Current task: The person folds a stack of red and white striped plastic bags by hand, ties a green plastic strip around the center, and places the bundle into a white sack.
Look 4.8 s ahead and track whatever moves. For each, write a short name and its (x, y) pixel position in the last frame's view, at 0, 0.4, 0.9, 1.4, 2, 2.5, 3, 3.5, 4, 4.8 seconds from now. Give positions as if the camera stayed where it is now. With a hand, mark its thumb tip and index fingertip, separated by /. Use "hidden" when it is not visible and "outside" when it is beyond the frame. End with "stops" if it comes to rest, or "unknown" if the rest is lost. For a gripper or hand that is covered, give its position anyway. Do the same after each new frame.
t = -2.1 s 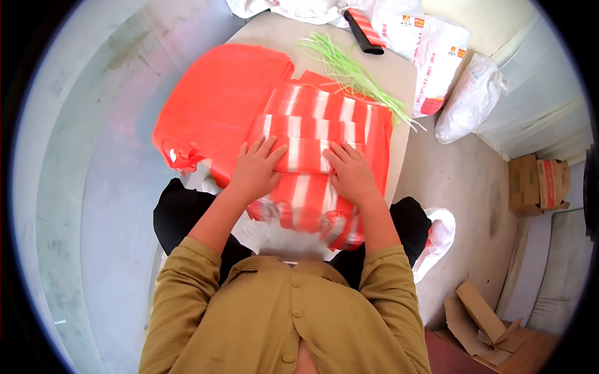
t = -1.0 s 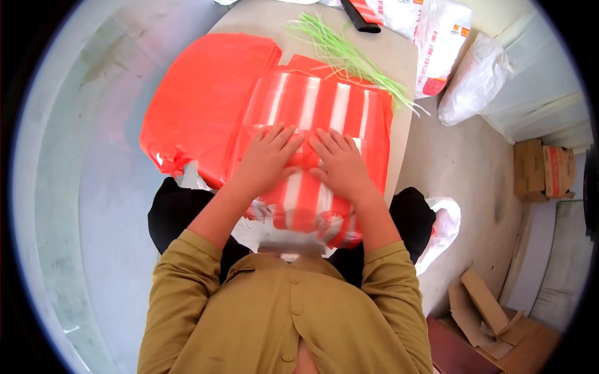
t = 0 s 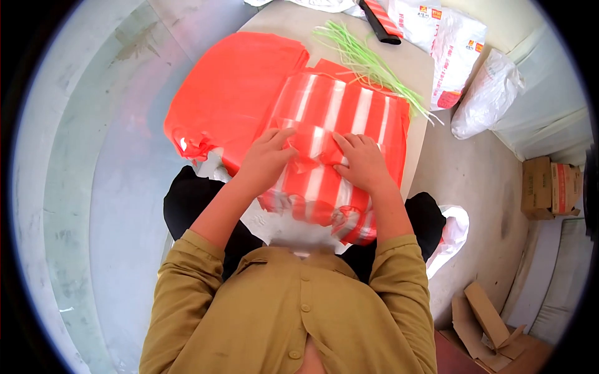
folded bundle of red and white striped plastic bags: (314, 161) (313, 159) (310, 159) (325, 163) (328, 165) (310, 182) (310, 184) (314, 169) (307, 168) (302, 157)
left hand: (284, 156)/(294, 147) (271, 166)/(274, 161) (269, 158)/(268, 147) (311, 157)/(327, 137) (290, 145)/(297, 135) (282, 179)/(289, 161) (294, 192)/(301, 172) (311, 182)/(314, 167) (312, 191)/(311, 172) (304, 184)/(311, 165)
right hand: (339, 165)/(338, 134) (345, 162)/(344, 134) (342, 165)/(342, 134) (345, 166)/(343, 136) (364, 163)/(361, 146) (328, 181)/(324, 157) (326, 180)/(328, 171) (353, 152)/(377, 128) (331, 160)/(326, 152) (434, 124)/(432, 117)

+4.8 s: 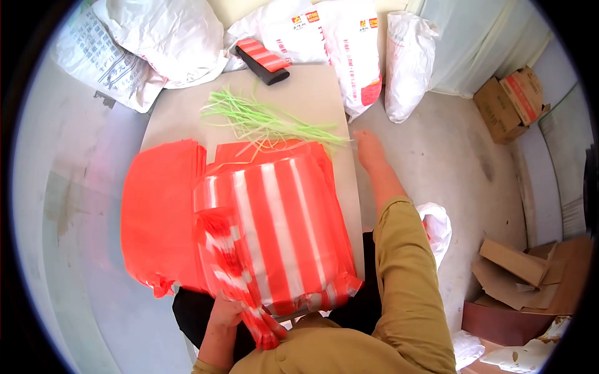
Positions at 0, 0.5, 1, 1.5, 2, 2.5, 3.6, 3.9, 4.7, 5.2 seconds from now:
folded bundle of red and white striped plastic bags: (234, 279) (255, 281) (239, 286) (254, 283) (257, 275) (255, 278) (255, 287) (256, 276) stops
pale plastic tie strip: (333, 143) (287, 197) (319, 280) (291, 272) (286, 263) (261, 263) (240, 274) (254, 266) (249, 271) (259, 270)
left hand: (245, 306)/(248, 276) (265, 305)/(271, 268) (241, 300)/(239, 280) (263, 293)/(255, 274) (236, 284)/(224, 266) (247, 274)/(239, 252) (247, 293)/(252, 276) (241, 273)/(239, 269) (244, 269)/(244, 266) (240, 271)/(234, 272)
right hand: (361, 140)/(357, 133) (296, 266)/(298, 263) (355, 257)/(356, 254) (296, 265)/(280, 264) (286, 264)/(290, 262) (256, 268)/(261, 267) (247, 278)/(241, 275) (252, 271)/(247, 266) (252, 274)/(242, 264) (281, 271)/(286, 272)

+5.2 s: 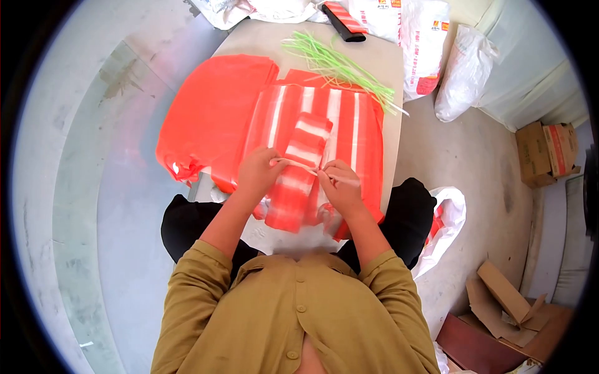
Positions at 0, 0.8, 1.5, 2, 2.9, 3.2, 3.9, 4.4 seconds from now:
folded bundle of red and white striped plastic bags: (299, 173) (298, 175) (305, 173) (304, 179) (304, 180) (305, 181) (293, 178) (307, 187)
pale plastic tie strip: (301, 166) (301, 167) (310, 168) (310, 164) (305, 169) (305, 171) (293, 174) (308, 187)
left hand: (284, 162)/(277, 162) (283, 154)/(275, 160) (318, 182)/(318, 178) (304, 170)/(304, 169) (298, 171)/(298, 168) (298, 170)/(299, 168) (280, 165)/(284, 162) (296, 169)/(305, 167)
right hand: (321, 173)/(324, 177) (313, 164)/(313, 179) (308, 175)/(307, 170) (307, 173)/(306, 171) (306, 172)/(304, 164) (310, 175)/(305, 172) (303, 192)/(309, 158) (303, 201)/(305, 180)

